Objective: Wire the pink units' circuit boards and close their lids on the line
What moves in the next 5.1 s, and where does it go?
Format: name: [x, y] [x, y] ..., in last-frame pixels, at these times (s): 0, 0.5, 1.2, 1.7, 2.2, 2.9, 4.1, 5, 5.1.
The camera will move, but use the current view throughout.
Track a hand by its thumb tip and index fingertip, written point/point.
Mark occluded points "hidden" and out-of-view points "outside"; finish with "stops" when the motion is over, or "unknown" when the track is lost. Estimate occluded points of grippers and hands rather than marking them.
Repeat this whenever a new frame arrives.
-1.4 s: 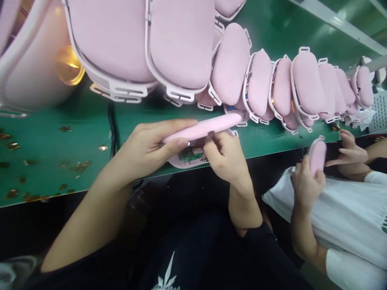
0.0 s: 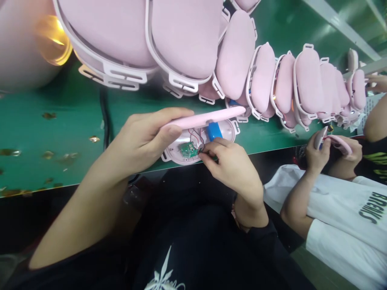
left hand: [184, 125]/[193, 117] [186, 128]/[195, 119] [184, 130]/[198, 123] stops
right hand: [201, 153]/[201, 154] [187, 153]/[198, 158] [177, 154]/[188, 160] [184, 157]/[187, 161] [189, 148]/[195, 149] [206, 166]/[197, 151] [193, 141]/[189, 143] [195, 144]/[191, 145] [197, 144]/[191, 147]

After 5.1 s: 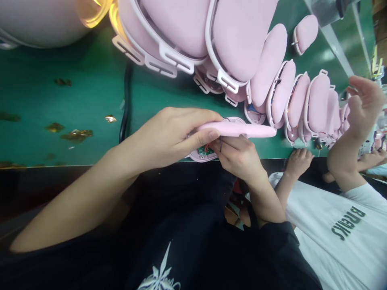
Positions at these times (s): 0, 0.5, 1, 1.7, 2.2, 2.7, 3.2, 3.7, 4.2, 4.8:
left hand: [222, 132]/[224, 126] [221, 135]/[224, 127] [221, 134]/[224, 126] [218, 129]/[219, 124] [218, 127]/[218, 125] [218, 127]/[219, 125] [218, 128]/[221, 126] [218, 130]/[225, 124] [211, 139]/[230, 124] [196, 125]/[209, 114]
right hand: [215, 143]/[207, 144] [214, 146]/[204, 147] [213, 145]/[210, 148] [212, 144]/[209, 147] [212, 149]/[207, 149] [212, 148]/[211, 149] [212, 147]/[210, 147] [211, 156]/[206, 154] [228, 146]/[226, 142] [230, 138]/[225, 139]

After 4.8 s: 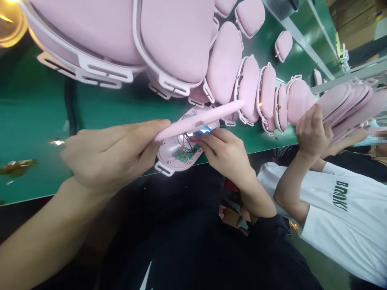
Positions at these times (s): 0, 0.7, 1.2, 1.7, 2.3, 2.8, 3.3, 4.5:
pink oval unit with lid: [192, 135] [196, 124] [198, 124] [201, 125] [185, 143] [169, 148] [250, 145] [247, 149]
pink oval unit with lid: [224, 6] [224, 6] [224, 6] [224, 6] [224, 6] [224, 6] [224, 6] [285, 33]
pink oval unit with lid: [250, 16] [250, 16] [250, 16] [250, 16] [250, 16] [250, 16] [250, 16] [334, 81]
left hand: [154, 133]/[164, 119] [143, 108]/[163, 114] [134, 122]/[160, 115] [140, 111]/[167, 118] [157, 165]/[178, 154] [189, 166]/[215, 156] [272, 149]/[287, 140] [301, 53]/[305, 17]
right hand: [201, 139]/[198, 142] [176, 137]/[168, 141] [184, 138]/[171, 142] [184, 143]/[173, 143] [208, 163]/[200, 156] [198, 151]/[202, 127] [286, 158]/[297, 150] [327, 100]/[347, 78]

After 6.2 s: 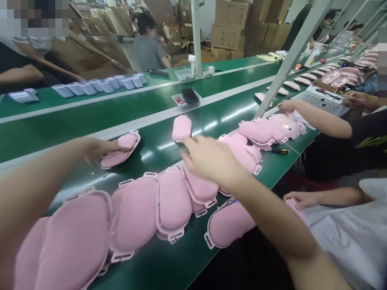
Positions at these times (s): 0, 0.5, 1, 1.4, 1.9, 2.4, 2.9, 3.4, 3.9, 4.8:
pink oval unit with lid: [182, 128] [175, 129] outside outside outside outside outside outside outside outside
pink oval unit with lid: hidden [142, 144] [168, 178] stops
right hand: [186, 154]/[184, 146] [174, 127]/[186, 115] [182, 289]/[201, 222] outside outside outside outside outside outside outside

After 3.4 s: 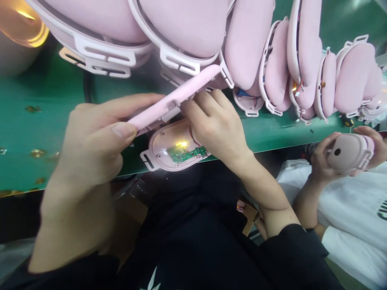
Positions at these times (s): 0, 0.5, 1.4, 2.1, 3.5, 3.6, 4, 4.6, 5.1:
pink oval unit with lid: [178, 122] [177, 124] [161, 127] [175, 138] [176, 128] [169, 137] [157, 142] [156, 144] [161, 141]
left hand: [128, 115]/[170, 97] [133, 117]/[172, 104] [148, 132]/[172, 114] [153, 161]/[166, 122] unknown
right hand: [180, 112]/[180, 108] [182, 140]/[178, 147] [183, 140]/[170, 151] [193, 143]/[178, 150] [129, 158]/[129, 160] [140, 158]/[136, 160] [180, 151]/[183, 158] [175, 156]/[178, 161] [191, 158]/[182, 160]

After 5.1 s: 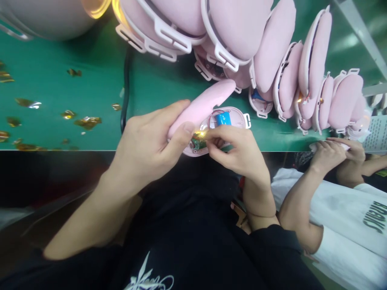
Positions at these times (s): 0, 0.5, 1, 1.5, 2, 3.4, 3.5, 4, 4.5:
left hand: [192, 124]/[192, 104] [192, 124]/[194, 106] [192, 125]/[190, 104] [191, 124]/[190, 103] [190, 125]/[192, 103] [187, 127]/[191, 104] [187, 127]/[192, 105] [185, 129]/[190, 104] [185, 131]/[187, 104]
right hand: [210, 143]/[203, 144] [196, 146]/[188, 146] [203, 141]/[197, 141] [208, 140]/[202, 140] [206, 138]/[201, 140] [209, 138]/[199, 139] [208, 137]/[199, 139] [205, 139]/[197, 139] [206, 141]/[197, 141]

